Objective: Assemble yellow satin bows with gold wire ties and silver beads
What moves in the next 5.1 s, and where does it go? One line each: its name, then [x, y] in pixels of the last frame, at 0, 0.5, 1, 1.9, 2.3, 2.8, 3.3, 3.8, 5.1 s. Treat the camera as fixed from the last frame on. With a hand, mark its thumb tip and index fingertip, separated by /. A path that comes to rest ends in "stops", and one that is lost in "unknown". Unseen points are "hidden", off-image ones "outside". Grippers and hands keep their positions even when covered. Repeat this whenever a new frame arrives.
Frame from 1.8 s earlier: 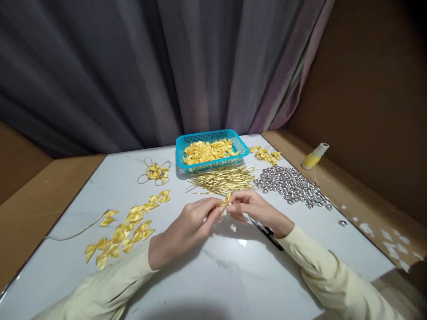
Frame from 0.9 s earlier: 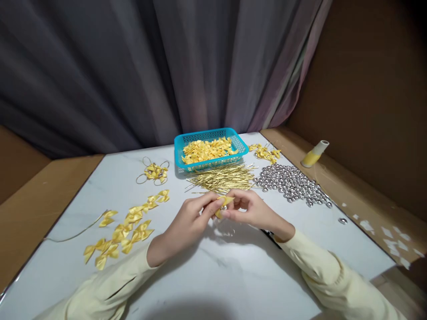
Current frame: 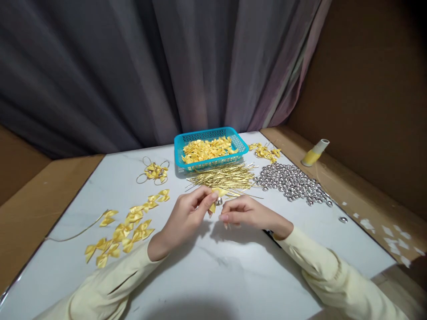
yellow satin bow: [216, 198] [218, 198] [217, 197] [222, 205] [223, 200] [222, 206] [221, 206] [222, 207] [218, 205]
left hand: [217, 196]/[213, 208] [218, 197]/[214, 209] [217, 196]/[218, 202] [222, 201]/[219, 219] [223, 200]/[223, 209] [223, 201]/[220, 209] [222, 199]/[220, 209] [222, 203]/[219, 216] [222, 208]/[229, 212]
right hand: [221, 218]/[226, 227] [224, 212]/[229, 221] [227, 209]/[219, 192] [221, 216]/[227, 212] [223, 211]/[227, 211] [221, 215]/[226, 218] [223, 216]/[225, 216] [222, 215]/[227, 217] [224, 212]/[225, 212]

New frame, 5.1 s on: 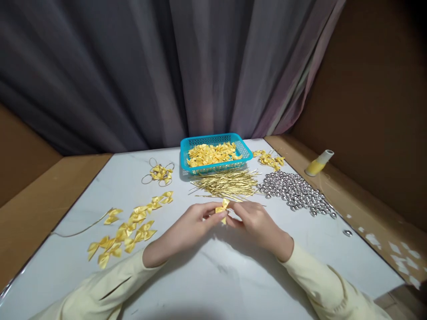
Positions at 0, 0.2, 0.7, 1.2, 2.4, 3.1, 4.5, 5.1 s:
yellow satin bow: [223, 209] [222, 203] [219, 216] [219, 209] [216, 211] [208, 195] [209, 215] [213, 214]
silver bead: hidden hidden [225, 218] hidden [222, 212] [209, 197] hidden hidden
left hand: [227, 212]/[233, 217] [224, 208]/[229, 209] [225, 217]/[229, 218] [223, 213]/[226, 210] [222, 207]/[223, 208] [210, 195]/[211, 196] [217, 210]/[220, 202] [218, 213]/[221, 214]
right hand: [228, 216]/[229, 216] [222, 225]/[228, 202] [225, 209]/[230, 217] [227, 207]/[229, 214] [227, 208]/[230, 209] [229, 224]/[231, 235] [238, 192]/[238, 185] [241, 210]/[231, 198]

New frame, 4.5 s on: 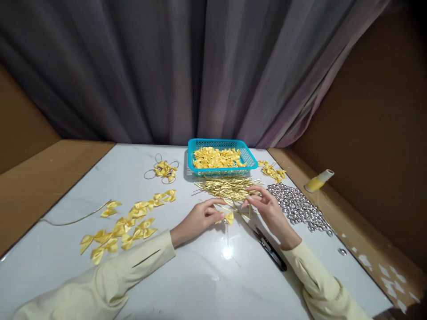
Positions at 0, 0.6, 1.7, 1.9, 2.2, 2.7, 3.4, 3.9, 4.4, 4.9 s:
thin gold cord loop: [228, 233] [228, 233] [238, 224] [233, 227] [234, 229] [229, 226] [231, 221] [230, 223] [231, 234] [230, 235]
left hand: [226, 213]/[228, 205] [225, 216]/[227, 218] [224, 212]/[231, 201] [228, 226]/[242, 216] [230, 231]/[242, 228] [231, 216]/[236, 227] [231, 216]/[228, 230] [230, 219]/[228, 227] [235, 234]/[235, 241] [228, 237]/[233, 242]
right hand: [249, 198]/[248, 191] [253, 215]/[243, 203] [247, 207]/[249, 208] [240, 210]/[238, 209] [234, 213]/[231, 212] [234, 211]/[229, 208] [240, 217]/[228, 204] [238, 226]/[233, 218] [237, 231]/[239, 234] [234, 234]/[237, 237]

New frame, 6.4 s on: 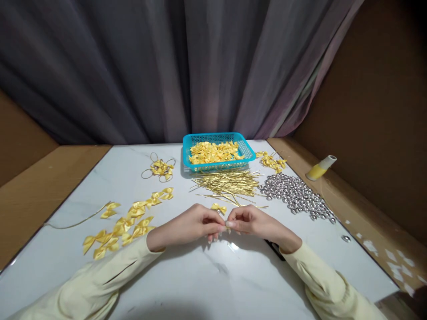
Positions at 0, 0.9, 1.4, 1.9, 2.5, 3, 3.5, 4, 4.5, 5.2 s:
thin gold cord loop: [225, 228] [225, 231] [225, 236] [225, 218] [225, 223] [222, 225] [222, 226] [223, 226] stops
left hand: [224, 229]/[227, 236] [224, 231]/[225, 240] [225, 238]/[225, 248] [223, 210]/[221, 219] [225, 213]/[224, 219] [222, 220]/[223, 218] [220, 220]/[223, 224] [223, 222]/[223, 228] [223, 224]/[223, 231] [220, 224]/[224, 233]
right hand: [227, 224]/[232, 230] [227, 228]/[228, 233] [227, 237]/[230, 240] [234, 217]/[228, 207] [234, 220]/[225, 214] [231, 220]/[226, 221] [235, 220]/[227, 223] [235, 223]/[228, 226] [234, 223]/[226, 225] [231, 224]/[226, 231]

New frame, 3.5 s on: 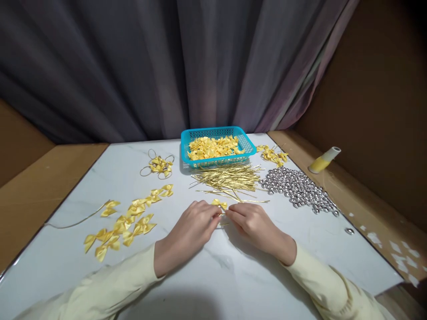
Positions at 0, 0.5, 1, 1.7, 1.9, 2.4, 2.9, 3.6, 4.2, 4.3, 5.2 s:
yellow satin bow: [220, 204] [220, 204] [220, 204] [220, 204] [220, 204] [220, 204] [220, 204] [220, 204] [229, 202] [231, 202] [238, 199]
thin gold cord loop: [222, 222] [223, 222] [224, 225] [223, 226] [223, 227] [224, 227] [224, 227] [225, 220] [230, 214] [231, 214] [236, 209]
gold wire tie: hidden hidden hidden hidden hidden hidden hidden [216, 192] [230, 197] [231, 197] [235, 195]
left hand: [220, 217]/[223, 220] [223, 219]/[222, 225] [222, 220]/[223, 227] [219, 221]/[224, 229] [219, 221]/[224, 229] [220, 221]/[224, 231] [222, 221]/[222, 234] [220, 189]/[213, 203] [226, 193]/[225, 203] [231, 195]/[230, 204] [233, 198]/[238, 198]
right hand: [234, 216]/[226, 219] [235, 219]/[228, 222] [234, 218]/[226, 221] [231, 220]/[226, 227] [232, 222]/[225, 228] [231, 223]/[226, 231] [231, 223]/[226, 232] [241, 220]/[233, 228] [238, 210]/[233, 218] [236, 208]/[234, 216] [239, 202]/[236, 204]

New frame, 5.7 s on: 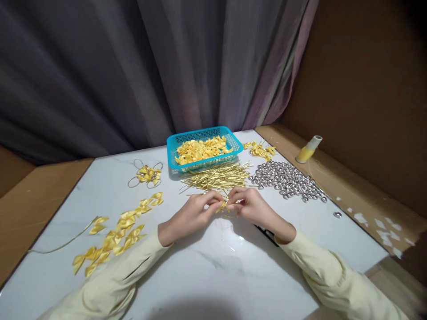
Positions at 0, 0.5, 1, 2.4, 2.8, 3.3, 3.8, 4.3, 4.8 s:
yellow satin bow: [223, 205] [226, 211] [228, 215] [229, 212] [225, 208] [227, 210] [223, 209] stops
thin gold cord loop: [225, 213] [228, 218] [230, 220] [230, 221] [229, 218] [228, 220] [226, 218] stops
gold wire tie: [224, 197] [226, 200] [228, 200] [228, 200] [227, 200] [225, 202] [223, 203] stops
left hand: [221, 204]/[226, 206] [225, 209]/[224, 216] [226, 211]/[225, 217] [227, 214]/[226, 220] [224, 211]/[228, 209] [222, 211]/[224, 211] [220, 210]/[221, 208] [220, 210]/[221, 209] [223, 212]/[224, 209]
right hand: [227, 207]/[226, 211] [234, 211]/[231, 218] [237, 212]/[235, 220] [236, 212]/[235, 219] [234, 211]/[233, 219] [231, 214]/[230, 213] [230, 211]/[231, 209] [230, 208]/[231, 213] [228, 211]/[231, 212]

